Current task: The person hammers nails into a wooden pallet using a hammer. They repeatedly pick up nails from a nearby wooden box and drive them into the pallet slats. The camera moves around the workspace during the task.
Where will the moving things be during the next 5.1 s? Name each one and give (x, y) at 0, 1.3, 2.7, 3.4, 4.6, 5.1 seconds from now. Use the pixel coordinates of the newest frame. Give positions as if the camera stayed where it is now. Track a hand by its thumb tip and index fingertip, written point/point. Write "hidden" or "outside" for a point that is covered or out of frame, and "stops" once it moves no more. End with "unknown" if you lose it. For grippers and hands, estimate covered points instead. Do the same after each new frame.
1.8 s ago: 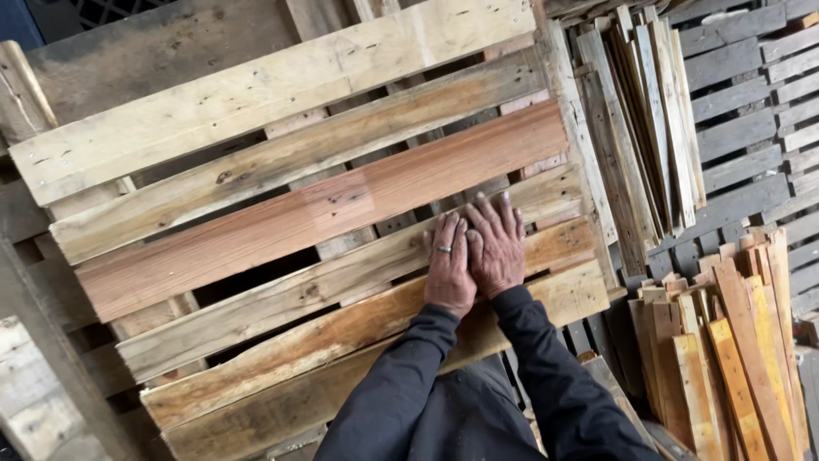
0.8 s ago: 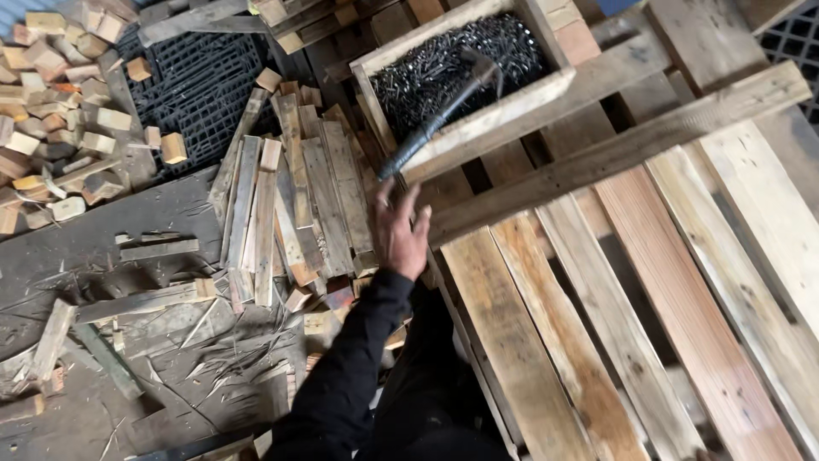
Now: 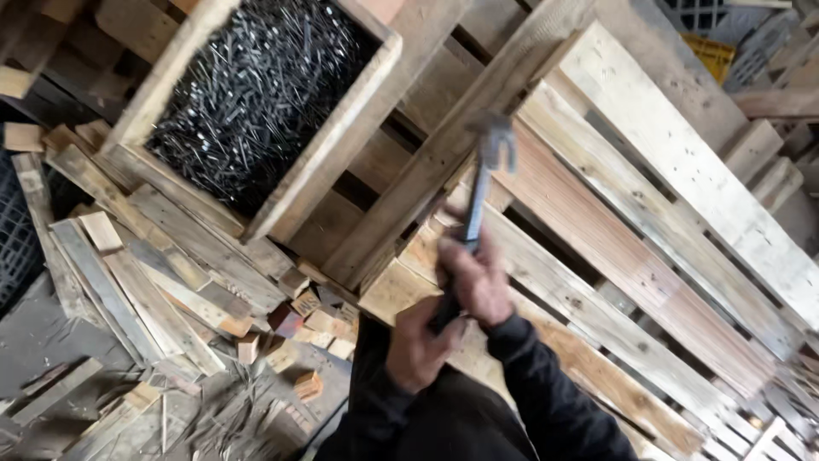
claw hammer with black grip: (475, 218) hidden (540, 256) stops
handful of steel nails: hidden (203, 157) (241, 98) (228, 97) (283, 118) (479, 219)
left hand: (461, 322)/(454, 312) (159, 177)/(157, 173) (167, 69)/(231, 68) (174, 72)/(195, 57) (259, 86)/(283, 75) (464, 186)/(492, 172)
right hand: (449, 245)/(450, 212) (218, 181)/(194, 142) (245, 91)/(238, 77) (270, 79)/(271, 77) (354, 143)/(351, 134) (547, 256)/(550, 249)

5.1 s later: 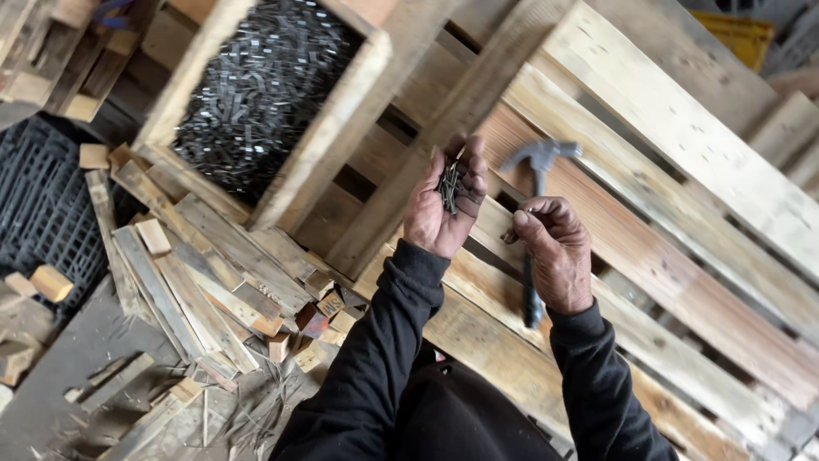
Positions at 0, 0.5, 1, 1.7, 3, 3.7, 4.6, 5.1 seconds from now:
claw hammer with black grip: (535, 224) (535, 224) (535, 224) (535, 224) outside (799, 445) outside outside
handful of steel nails: (449, 183) (617, 357) (635, 379) (551, 312) outside (807, 358) outside outside
left hand: (431, 149)/(459, 135) (618, 322)/(638, 310) (624, 344)/(650, 358) (558, 294)/(559, 292) outside outside/(817, 362) outside outside
right hand: (521, 218)/(523, 212) (628, 370)/(633, 359) (679, 420)/(676, 403) (589, 306)/(566, 308) outside outside outside outside

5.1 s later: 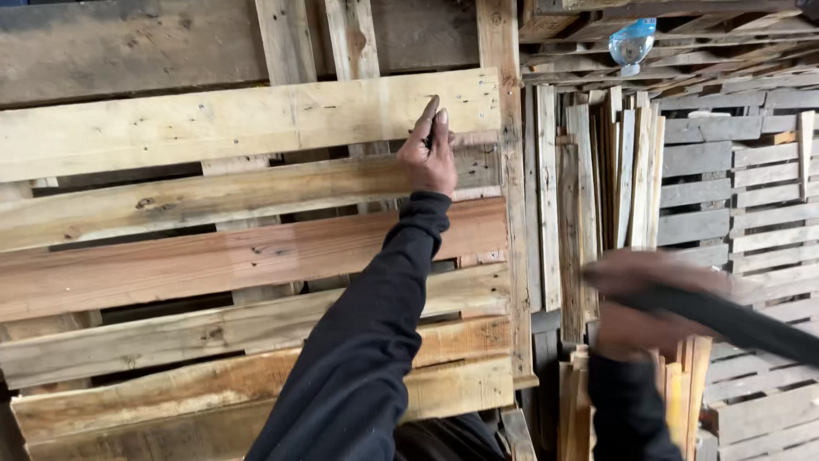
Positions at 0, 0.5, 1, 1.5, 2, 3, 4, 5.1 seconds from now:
claw hammer with black grip: (729, 320) (660, 277) (509, 229) (511, 249) (538, 247) (703, 305) (536, 287) (522, 284)
handful of steel nails: (431, 136) (427, 129) (432, 132) (450, 163) (471, 178) (427, 164) (426, 173) (468, 213)
left hand: (442, 116)/(433, 96) (436, 118)/(420, 94) (452, 124)/(448, 127) (475, 160)/(471, 156) (489, 177)/(488, 170) (440, 161)/(431, 166) (447, 169)/(443, 181) (482, 214)/(487, 204)
right hand: (667, 293)/(635, 276) (619, 251)/(602, 243) (511, 264)/(509, 269) (506, 289)/(503, 300) (537, 301)/(531, 303) (671, 312)/(646, 316) (521, 343)/(510, 342) (514, 329)/(511, 334)

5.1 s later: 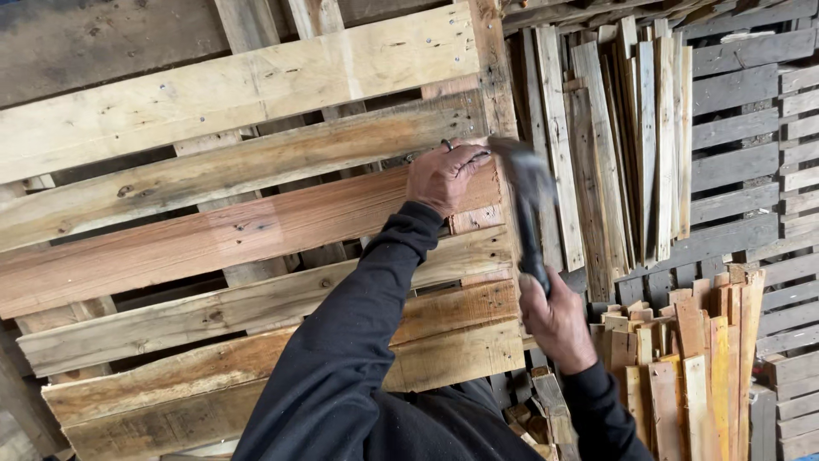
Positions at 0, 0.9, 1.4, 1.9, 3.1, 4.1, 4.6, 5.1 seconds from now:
claw hammer with black grip: (529, 230) (511, 264) (763, 381) outside (527, 256) (565, 286) (746, 441) (638, 345)
handful of steel nails: (466, 163) (428, 180) (428, 177) (411, 169) (426, 198) (471, 203) (432, 169) (429, 166)
left hand: (481, 162)/(485, 150) (447, 174)/(431, 161) (435, 169)/(424, 160) (418, 159)/(415, 153) (429, 174)/(434, 183) (484, 203)/(484, 193) (443, 165)/(440, 148) (435, 162)/(430, 167)
right hand: (524, 280)/(523, 288) (507, 312)/(504, 317) (695, 348)/(652, 321) (801, 361)/(747, 346) (523, 310)/(517, 313) (539, 349)/(529, 335) (639, 443)/(607, 374) (563, 359)/(550, 333)

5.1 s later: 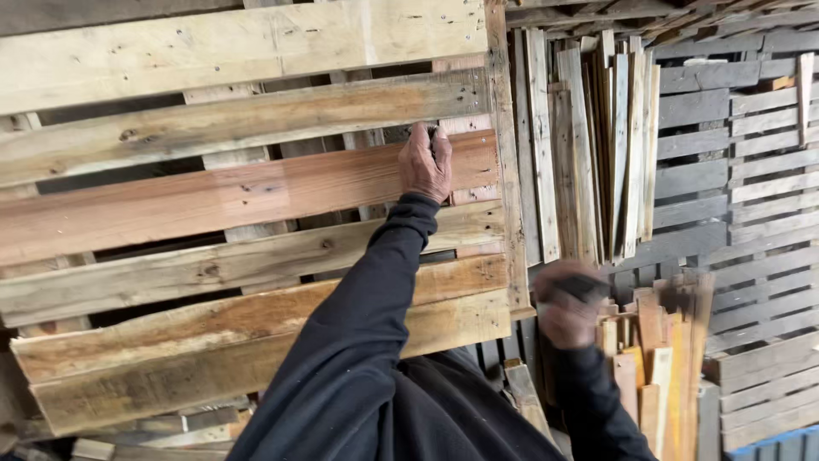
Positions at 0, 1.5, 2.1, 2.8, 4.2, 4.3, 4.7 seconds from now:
claw hammer with black grip: (621, 292) (483, 298) (468, 311) (489, 329) (389, 334) stops
handful of steel nails: (431, 136) (433, 249) (425, 266) (440, 228) (378, 239) hidden hidden
knotty grey-tan wooden slat: (258, 262) (258, 262) (258, 262) (258, 262) (258, 262) (258, 262) (309, 263)
left hand: (438, 132)/(433, 137) (436, 222)/(443, 228) (437, 234)/(438, 246) (450, 222)/(450, 227) (384, 241)/(379, 239) (367, 253)/(364, 241) (325, 242)/(319, 241)
right hand: (554, 307)/(541, 287) (475, 332)/(469, 343) (455, 338)/(445, 351) (460, 362)/(437, 365) (415, 367)/(435, 339) (431, 340)/(453, 318) (478, 241)/(480, 236)

